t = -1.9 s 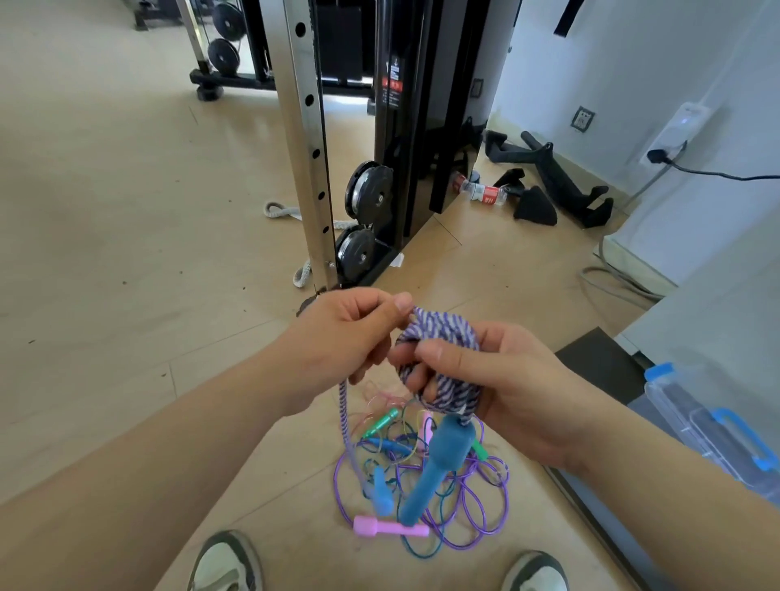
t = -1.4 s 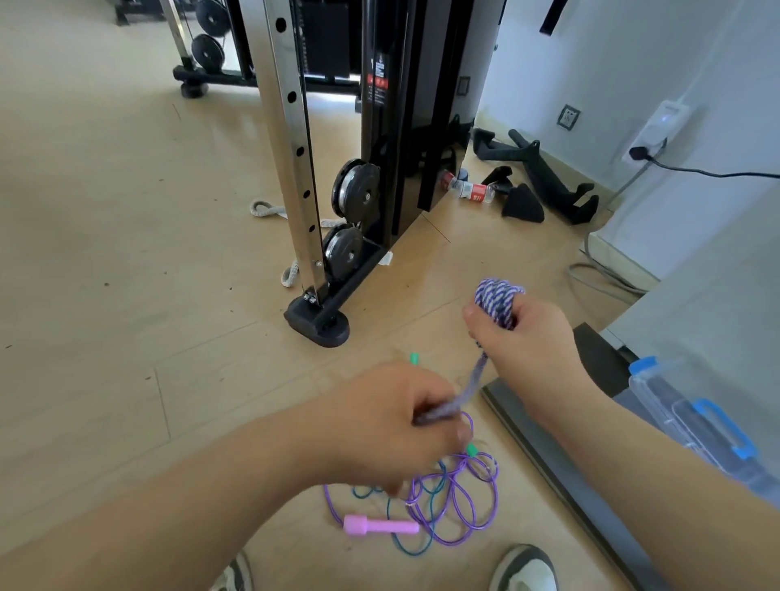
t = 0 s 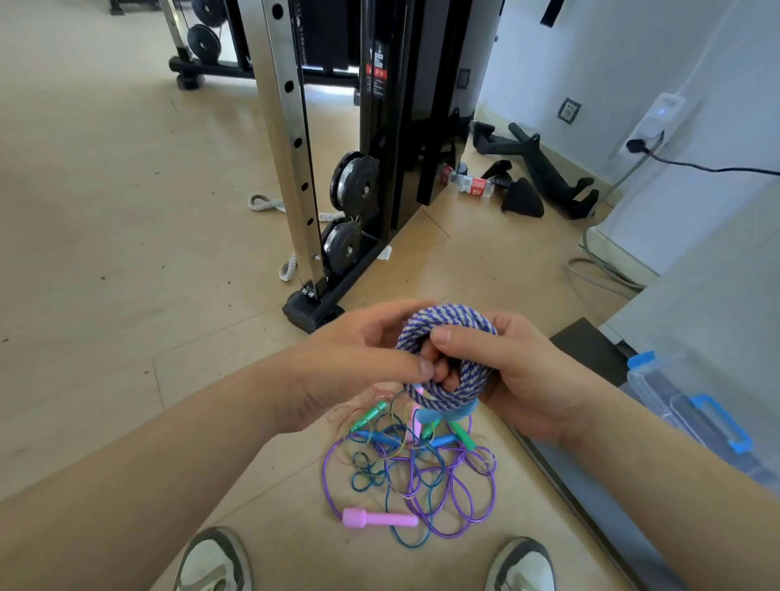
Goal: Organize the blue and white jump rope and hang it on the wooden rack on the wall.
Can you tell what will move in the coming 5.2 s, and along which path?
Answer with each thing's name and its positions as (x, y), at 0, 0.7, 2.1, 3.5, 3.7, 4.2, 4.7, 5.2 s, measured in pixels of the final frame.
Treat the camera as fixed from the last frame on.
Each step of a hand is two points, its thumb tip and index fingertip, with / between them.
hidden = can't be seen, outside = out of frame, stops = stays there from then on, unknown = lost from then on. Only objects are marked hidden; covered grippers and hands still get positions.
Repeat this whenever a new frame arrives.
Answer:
blue and white jump rope: (446, 353) (432, 348) (449, 353) (451, 335) (445, 332) (444, 327) (428, 320) (435, 309)
left hand: (424, 379)/(450, 335) (409, 377)/(413, 349) (407, 355)/(397, 357) (395, 303)/(384, 308) (424, 337)/(404, 336) (429, 397)/(443, 314) (400, 330)/(416, 301) (352, 364)/(359, 341)
right hand: (436, 339)/(427, 357) (423, 385)/(423, 354) (437, 355)/(445, 357) (455, 314)/(453, 346) (439, 316)/(449, 339) (455, 300)/(417, 332) (440, 296)/(432, 332) (440, 286)/(438, 301)

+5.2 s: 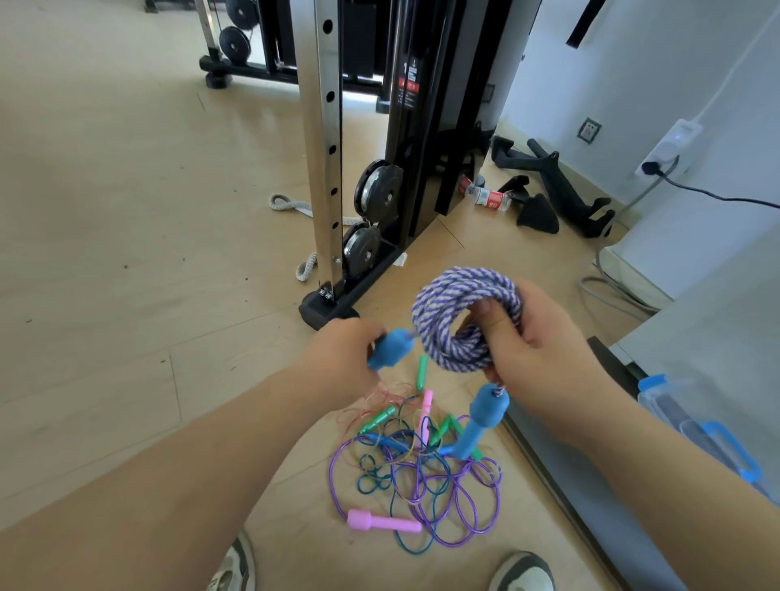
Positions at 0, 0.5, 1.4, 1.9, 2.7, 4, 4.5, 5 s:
blue and white jump rope: (463, 319) (460, 349) (459, 360) (441, 355) (444, 353) (460, 361) (443, 329) (466, 338)
left hand: (375, 368)/(383, 345) (409, 397)/(467, 362) (449, 357)/(468, 341) (432, 332)/(437, 343) (426, 339)/(424, 351) (453, 358)/(454, 355) (435, 328)/(441, 323) (453, 338)/(466, 322)
right hand: (474, 298)/(471, 313) (467, 325)/(458, 344) (465, 353)/(458, 365) (493, 392)/(482, 390) (524, 316)/(501, 315) (494, 324)/(527, 272) (472, 316)/(472, 283) (472, 363)/(462, 322)

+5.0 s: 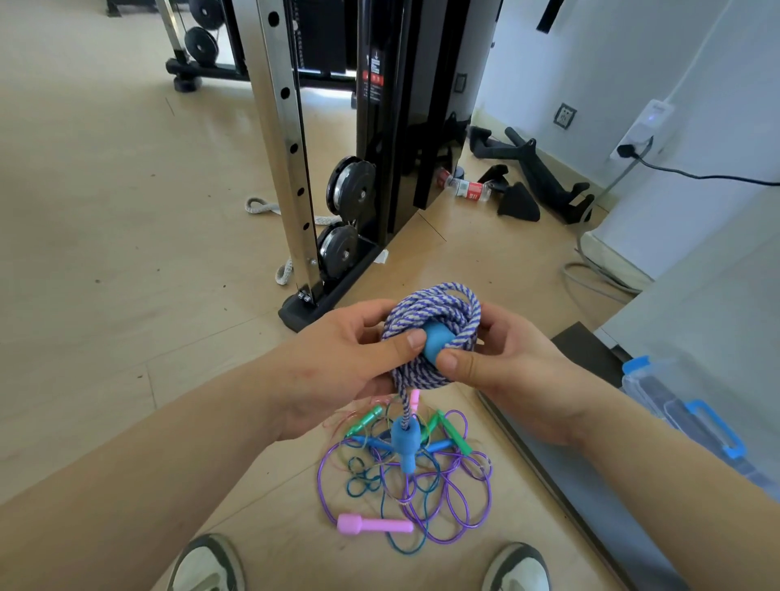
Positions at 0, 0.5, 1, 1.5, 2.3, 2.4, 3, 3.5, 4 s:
blue and white jump rope: (431, 336) (433, 352) (418, 348) (425, 363) (636, 66) outside hidden hidden outside
left hand: (417, 338)/(431, 320) (435, 363)/(431, 331) (409, 346)/(428, 326) (407, 345)/(444, 333) (644, 53)/(621, 98) outside unknown
right hand: (436, 363)/(430, 319) (429, 394)/(429, 331) (430, 395)/(418, 336) (438, 417)/(405, 364) outside/(616, 93) outside unknown

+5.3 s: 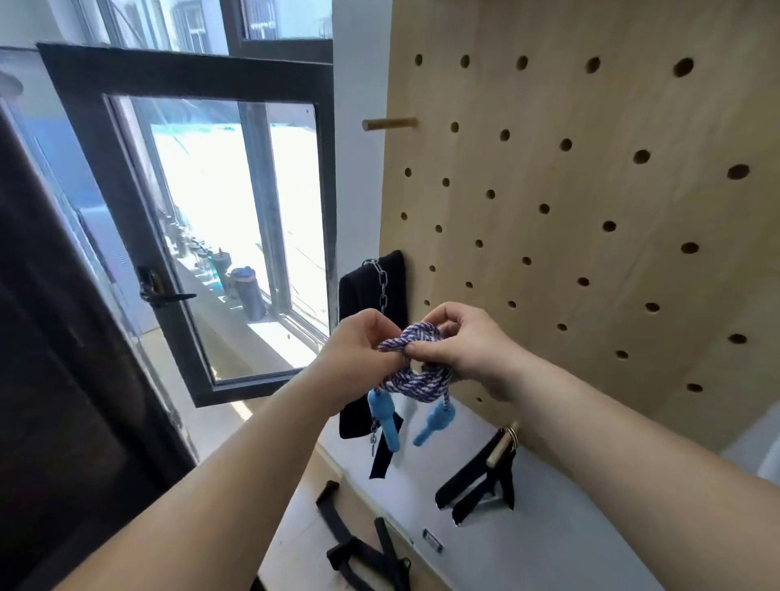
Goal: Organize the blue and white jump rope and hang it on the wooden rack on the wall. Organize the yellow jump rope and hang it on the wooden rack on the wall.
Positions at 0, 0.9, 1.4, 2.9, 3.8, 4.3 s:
blue and white jump rope: (416, 363) (428, 353) (441, 341) (455, 338) hidden hidden
left hand: (407, 357)/(401, 340) (415, 352)/(416, 341) (425, 344)/(413, 339) (422, 345)/(428, 346) outside unknown
right hand: (406, 353)/(420, 333) (434, 344)/(433, 333) (446, 332)/(445, 321) (491, 353)/(485, 358) outside unknown

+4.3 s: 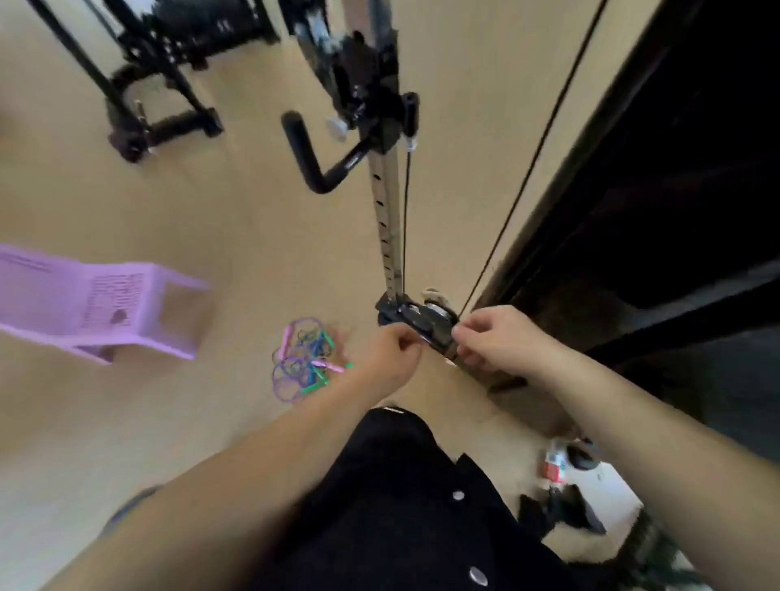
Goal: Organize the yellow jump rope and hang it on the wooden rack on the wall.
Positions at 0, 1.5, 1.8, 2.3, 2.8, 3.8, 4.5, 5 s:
yellow jump rope with blue handles: (317, 359) (317, 359) (317, 359) (317, 359) (317, 359) (320, 349) (315, 328) (288, 316)
left hand: (419, 345)/(426, 348) (149, 143)/(161, 146) (174, 161)/(189, 165) (239, 257)/(254, 261) (281, 310)/(293, 312) (315, 332)/(322, 334) (308, 308)/(307, 309) (260, 290)/(265, 293)
right hand: (454, 329)/(451, 340) (192, 145)/(196, 153) (212, 170)/(209, 176) (259, 270)/(264, 280) (283, 337)/(283, 344) (309, 344)/(314, 344) (295, 324)/(298, 318) (270, 301)/(273, 295)

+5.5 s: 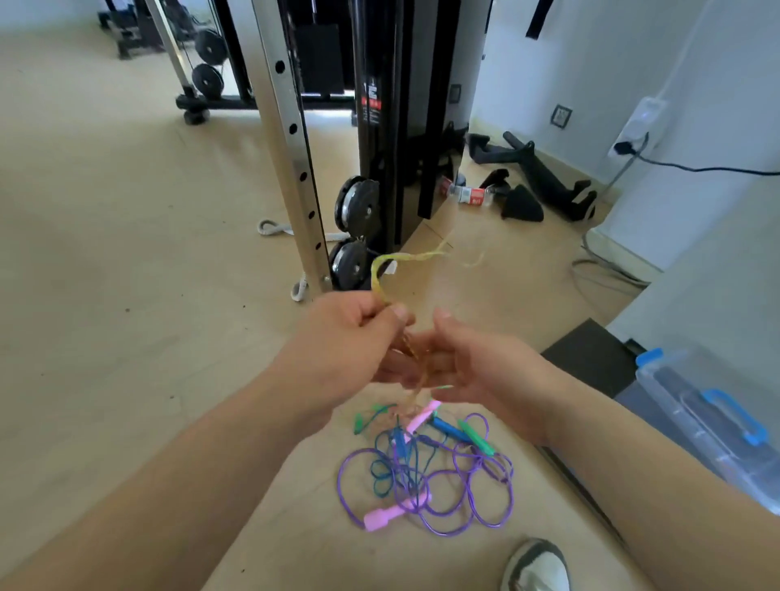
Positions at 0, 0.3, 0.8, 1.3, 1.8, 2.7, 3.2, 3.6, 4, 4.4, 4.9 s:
yellow jump rope with blue handles: (400, 327) (408, 277) (459, 311) (432, 312) (391, 336) (391, 349) (387, 354) (365, 305) (388, 377) (351, 312) (409, 357)
left hand: (400, 316)/(412, 333) (367, 200)/(380, 220) (420, 411)/(449, 397) (443, 370)/(446, 383) (360, 296)/(373, 309) (376, 368)/(419, 342) (405, 376)/(403, 342) (287, 271)/(313, 275) (384, 375)/(385, 290) (302, 285)/(319, 285) (402, 373)/(400, 395)
right hand: (433, 311)/(401, 348) (408, 352)/(396, 369) (477, 262)/(453, 271) (467, 269)/(440, 282) (399, 352)/(389, 380) (402, 338)/(402, 356) (398, 349)/(404, 359) (419, 405)/(436, 435) (388, 356)/(402, 382) (424, 369)/(438, 415) (410, 334)/(420, 379)

